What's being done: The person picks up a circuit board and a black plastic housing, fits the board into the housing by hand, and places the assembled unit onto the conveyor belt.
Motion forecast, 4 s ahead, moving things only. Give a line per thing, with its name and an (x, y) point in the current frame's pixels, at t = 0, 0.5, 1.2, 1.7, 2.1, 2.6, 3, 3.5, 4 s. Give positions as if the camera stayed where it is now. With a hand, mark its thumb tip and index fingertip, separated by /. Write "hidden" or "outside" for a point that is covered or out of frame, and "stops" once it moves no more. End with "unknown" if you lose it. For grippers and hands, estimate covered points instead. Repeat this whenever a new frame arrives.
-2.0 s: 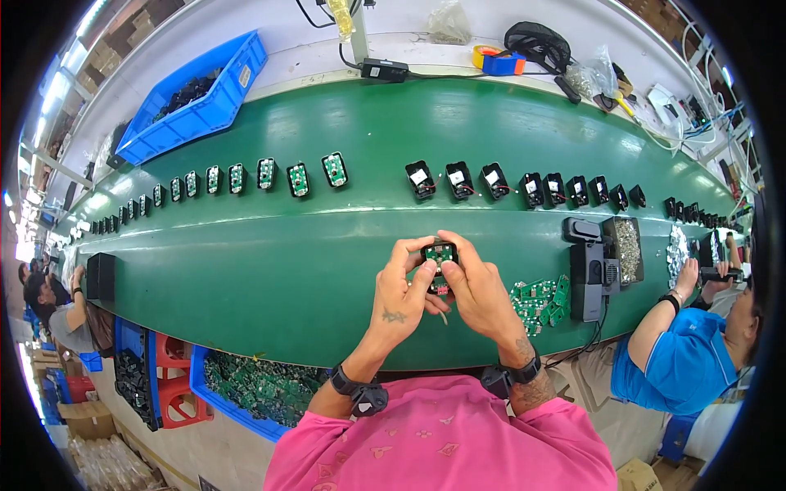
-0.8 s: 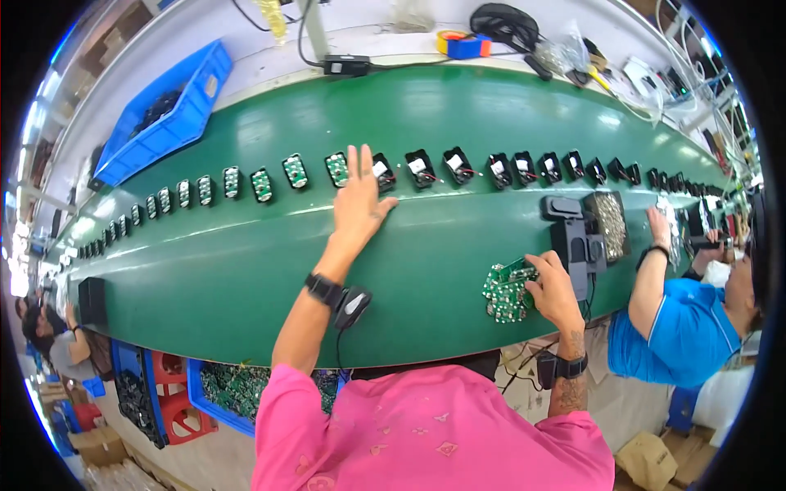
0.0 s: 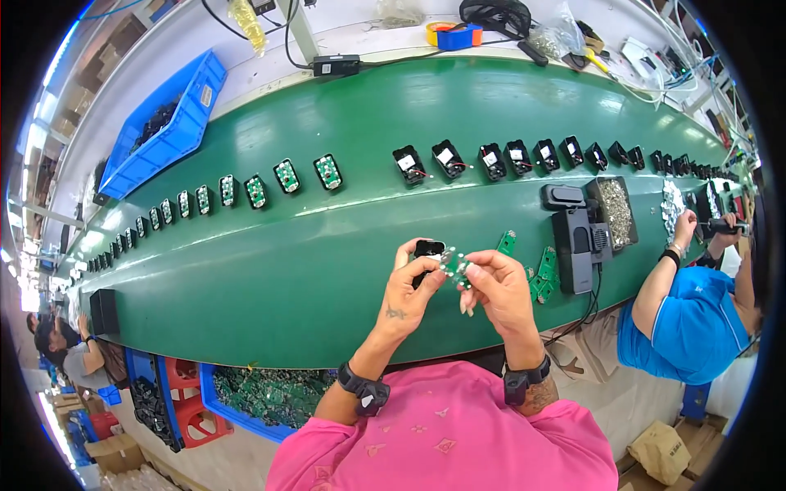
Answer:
black plastic housing: (427, 254) (443, 262) (452, 261) (448, 261) (450, 256) (455, 247) (432, 253) (448, 248) (453, 251)
green circuit board: (456, 268) (451, 279) (452, 292) (461, 281) (457, 279) (456, 253) (433, 265) (449, 267) (453, 272)
left hand: (441, 275)/(443, 272) (454, 299)/(435, 237) (456, 303)/(460, 277) (449, 288)/(458, 278) (445, 284)/(458, 274) (458, 269)/(447, 229) (437, 277)/(421, 240) (440, 277)/(437, 235) (439, 282)/(446, 242)
right hand: (473, 265)/(466, 259) (463, 276)/(467, 271) (464, 290)/(456, 285) (480, 276)/(475, 271) (473, 268)/(470, 266) (470, 251)/(468, 240) (444, 266)/(435, 261) (459, 282)/(463, 281) (461, 282)/(468, 283)

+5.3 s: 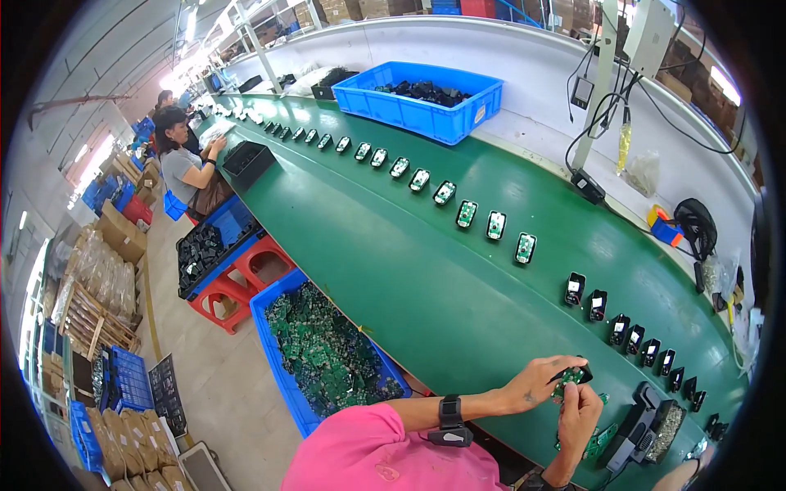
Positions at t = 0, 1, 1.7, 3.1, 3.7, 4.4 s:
black plastic housing: (577, 376) (574, 374) (554, 265) stops
green circuit board: (569, 381) (572, 376) (554, 264) stops
black plastic housing: (574, 288) (574, 288) (574, 288) (573, 373) (573, 387) (588, 385)
green circuit board: hidden hidden hidden (562, 389) (564, 390) (578, 392)
left hand: (564, 380)/(584, 357) (559, 379)/(571, 360) (541, 256)/(539, 231) (561, 395)/(576, 379) (561, 398)/(576, 369) (568, 392)/(583, 358)
right hand: (572, 385)/(566, 400) (571, 382)/(586, 359) (602, 418)/(619, 404) (572, 395)/(562, 410) (569, 397)/(572, 398) (579, 406)/(582, 401)

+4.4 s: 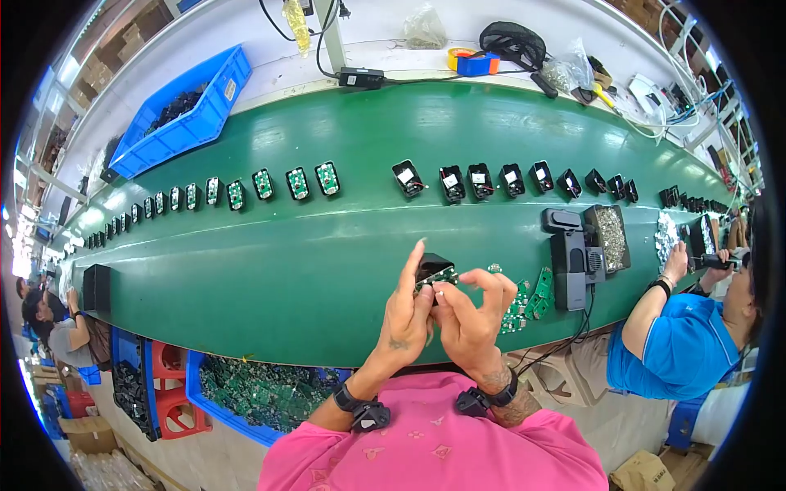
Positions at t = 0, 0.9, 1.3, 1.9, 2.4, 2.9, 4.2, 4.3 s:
black plastic housing: (434, 270) (434, 268) (437, 267) (429, 265) (441, 266) (454, 274) (470, 272) (472, 272)
green circuit board: (436, 280) (433, 290) (435, 289) (428, 284) (446, 282) (463, 298) (460, 274) (462, 274)
left hand: (426, 286)/(417, 243) (428, 291)/(409, 249) (429, 289)/(408, 248) (422, 284)/(406, 247) (441, 299)/(430, 247) (449, 299)/(447, 255) (454, 268)/(454, 249) (455, 269)/(455, 249)
right hand: (447, 294)/(446, 288) (444, 303)/(448, 306) (448, 303)/(453, 304) (436, 295)/(442, 298) (458, 280)/(454, 281) (471, 281)/(469, 300) (472, 274)/(469, 242) (473, 275)/(469, 244)

